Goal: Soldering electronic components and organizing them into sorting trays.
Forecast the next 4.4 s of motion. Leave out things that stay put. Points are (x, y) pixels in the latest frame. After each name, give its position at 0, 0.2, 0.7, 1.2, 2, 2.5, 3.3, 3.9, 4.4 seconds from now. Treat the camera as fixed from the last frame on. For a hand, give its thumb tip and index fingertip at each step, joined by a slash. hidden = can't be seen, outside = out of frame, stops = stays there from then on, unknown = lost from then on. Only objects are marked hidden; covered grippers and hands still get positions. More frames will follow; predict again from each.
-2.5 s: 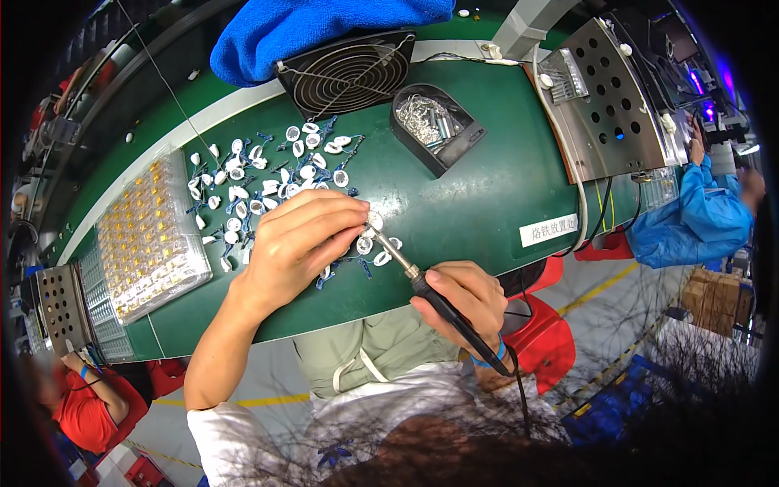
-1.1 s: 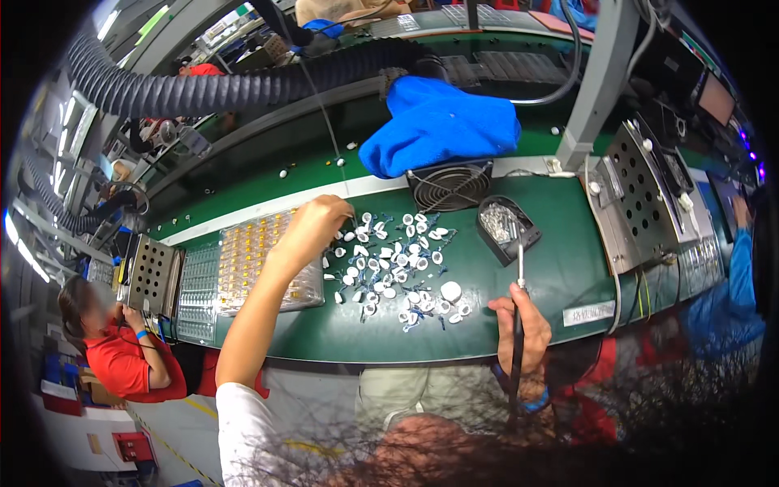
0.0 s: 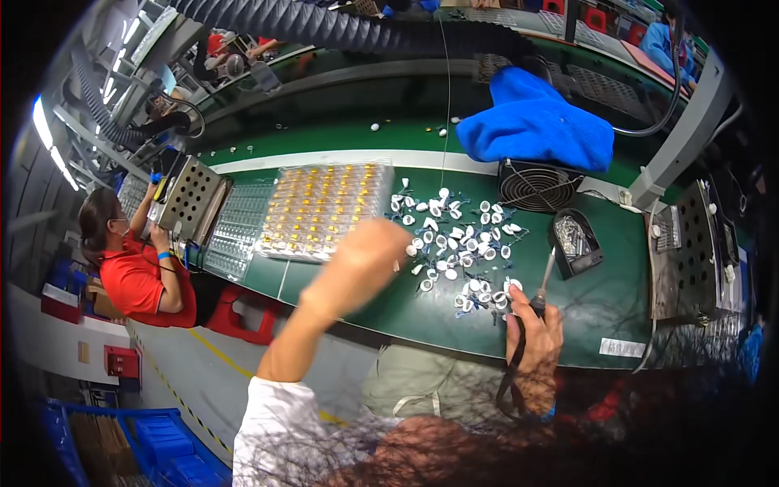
soldering iron: (534, 312) (544, 311) (543, 317) (552, 361) (529, 358) stops
small yellow battery: hidden hidden hidden (505, 259) hidden hidden (504, 284) stops
left hand: (393, 252)/(401, 242) (277, 224)/(282, 212) (291, 231)/(297, 220) (496, 265)/(502, 257) (498, 286)/(504, 280) (498, 289)/(505, 282) (497, 289)/(513, 266) (497, 291)/(521, 259) (498, 290)/(521, 260)
right hand: (512, 318)/(516, 303) (514, 318)/(521, 306) (516, 319)/(527, 304) (534, 368)/(557, 332) (514, 355)/(535, 340) (515, 355)/(538, 339) (521, 355)/(542, 340) (515, 355)/(539, 335) (515, 355)/(538, 335)

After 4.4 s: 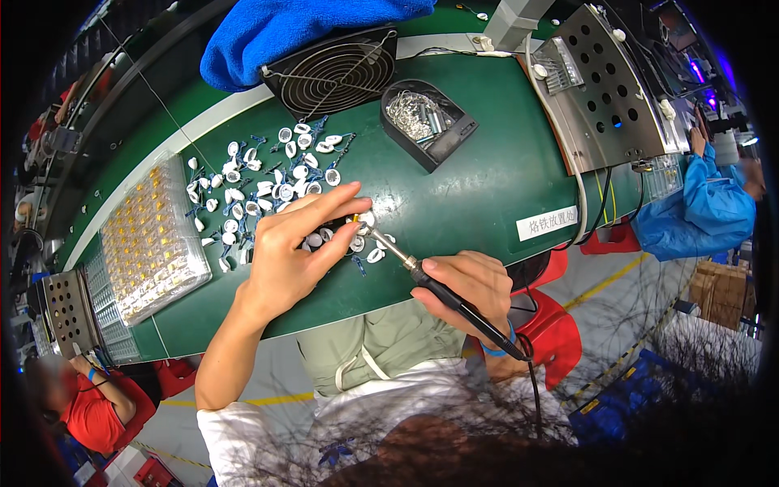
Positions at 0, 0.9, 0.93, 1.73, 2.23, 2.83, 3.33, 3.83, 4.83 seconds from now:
soldering iron: (433, 286) (471, 216) (464, 206) (446, 233) (437, 240) (404, 242) (422, 223) stops
left hand: (349, 228)/(356, 180) (355, 233)/(359, 211) (344, 231)/(346, 210) (193, 170)/(202, 158) (273, 233)/(271, 223) (347, 249)/(354, 233) (124, 264)/(120, 250) (115, 273)/(115, 274) (113, 271)/(110, 269)
right hand: (412, 290)/(425, 263) (443, 219)/(461, 172) (443, 213)/(460, 166) (415, 239)/(432, 198) (410, 252)/(407, 229) (389, 250)/(379, 238) (390, 244)/(390, 226) (394, 239)/(394, 223) (397, 239)/(395, 224)

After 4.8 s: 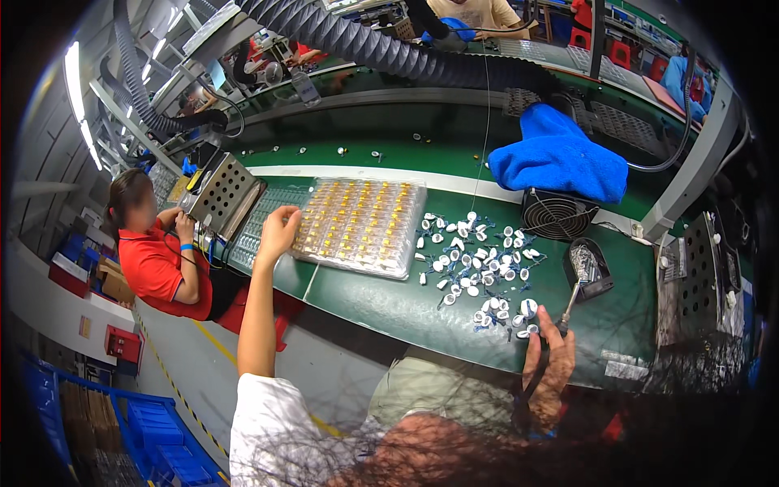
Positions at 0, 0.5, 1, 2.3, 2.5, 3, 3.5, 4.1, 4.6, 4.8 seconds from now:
soldering iron: (560, 329) (560, 329) (560, 329) (399, 253) (400, 251) (409, 239) (418, 207) (421, 208) (416, 211) (415, 213)
clear plastic tray: (360, 225) (360, 225) (360, 225) (358, 212) (359, 213) (356, 204) (347, 185) (355, 184) (353, 182) (348, 187)
left hand: (297, 211)/(293, 208) (380, 227)/(373, 189) (397, 233)/(396, 193) (303, 203)/(302, 197) (302, 202)/(303, 196) (292, 198)/(298, 192) (265, 189)/(289, 182) (295, 201)/(309, 196) (294, 198)/(304, 186) (292, 197)/(303, 182)
right hand: (534, 335)/(543, 321) (539, 336)/(542, 313) (539, 334)/(542, 310) (387, 278)/(385, 251) (388, 276)/(386, 250) (391, 268)/(393, 237) (389, 212)/(405, 184) (391, 217)/(407, 192) (384, 222)/(399, 195) (383, 221)/(398, 195)

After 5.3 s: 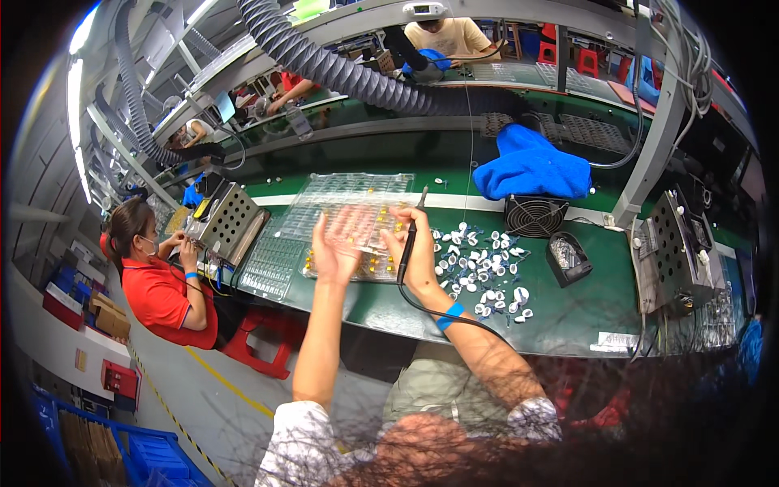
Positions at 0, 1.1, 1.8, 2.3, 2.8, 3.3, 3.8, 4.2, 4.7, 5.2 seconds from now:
soldering iron: (414, 226) (416, 217) (413, 223) (420, 219) (412, 219) (413, 240) (495, 334) (479, 311) (352, 306) (395, 311)
clear plastic tray: (349, 212) (355, 200) (362, 192) (358, 191) (311, 203) (238, 207) (265, 244) (258, 241) (296, 244) (309, 263)
left hand: (322, 215)/(349, 206) (345, 216)/(364, 211) (347, 219)/(364, 222) (302, 211)/(324, 212) (250, 225)/(253, 209) (215, 244)/(211, 239) (240, 279)/(240, 273) (236, 298)/(236, 298) (287, 318)/(265, 305) (278, 282)/(269, 261)
right hand: (384, 234)/(397, 214) (384, 223)/(399, 209) (384, 226)/(400, 212) (387, 226)/(404, 211) (381, 237)/(394, 215) (382, 264)/(387, 241) (457, 345)/(465, 338) (434, 327)/(444, 312) (343, 313)/(343, 313) (377, 318)/(383, 316)

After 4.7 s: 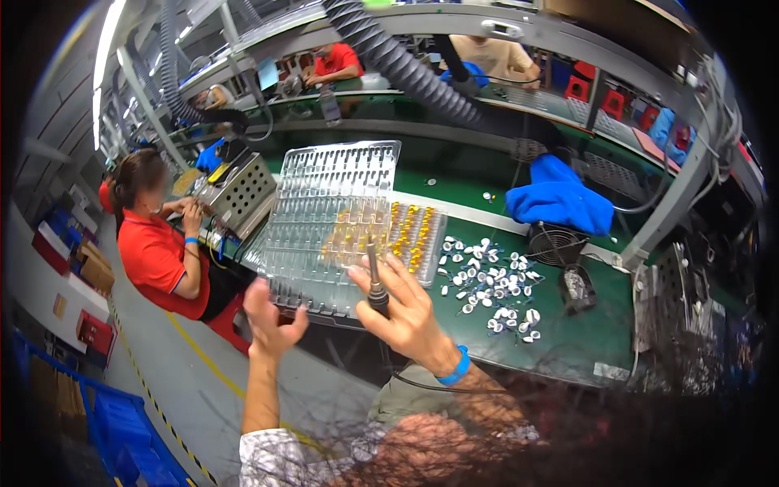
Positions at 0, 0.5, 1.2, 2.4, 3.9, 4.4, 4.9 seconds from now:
soldering iron: (379, 302) (421, 314) (444, 317) (515, 339) (472, 333) (440, 333) (506, 346)
clear plastic tray: (331, 229) (346, 252) (356, 249) (412, 251) (388, 269) (282, 206) (285, 233)
clear plastic tray: hidden hidden (255, 192) (288, 231) (292, 234) hidden hidden
left hand: (296, 304)/(277, 286) (284, 264)/(278, 241) (232, 237)/(229, 222) (263, 232)/(267, 223) (262, 270)/(275, 251) (245, 266)/(233, 247) (248, 256)/(243, 242)
right hand: (367, 308)/(368, 309) (401, 318)/(410, 317) (415, 320)/(425, 320) (475, 325)/(488, 337) (446, 332)/(453, 334) (422, 338)/(421, 330) (481, 344)/(486, 338)

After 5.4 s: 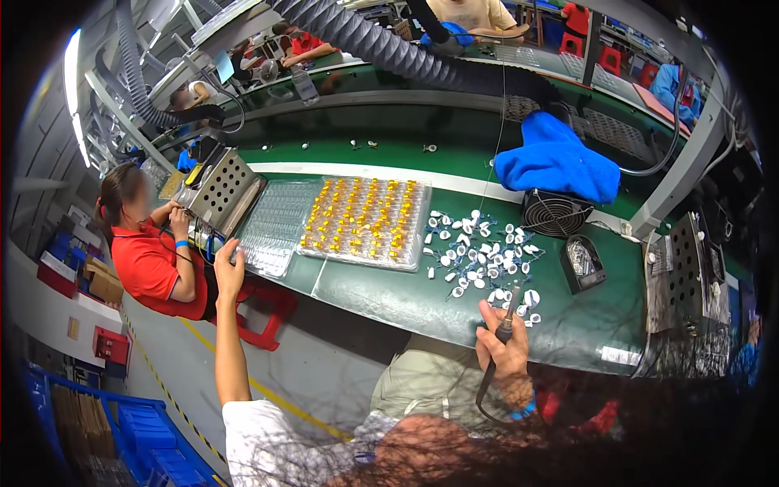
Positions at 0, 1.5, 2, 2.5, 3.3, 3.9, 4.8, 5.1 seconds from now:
soldering iron: (502, 335) (582, 330) (585, 341) (576, 327) (557, 322) stops
white earbud shell with blue ribbon: hidden hidden hidden hidden (516, 321) (530, 297) stops
left hand: (244, 251)/(239, 238) (362, 145)/(371, 136) (362, 150)/(372, 141) (356, 134)/(356, 130) (501, 321)/(507, 298) (511, 292)/(515, 289) (512, 301)/(515, 287) (514, 296)/(517, 283)
right hand: (478, 336)/(480, 328) (571, 321)/(580, 302) (571, 334)/(581, 322) (561, 322)/(579, 308) (524, 321)/(541, 305) (534, 323)/(546, 311) stops

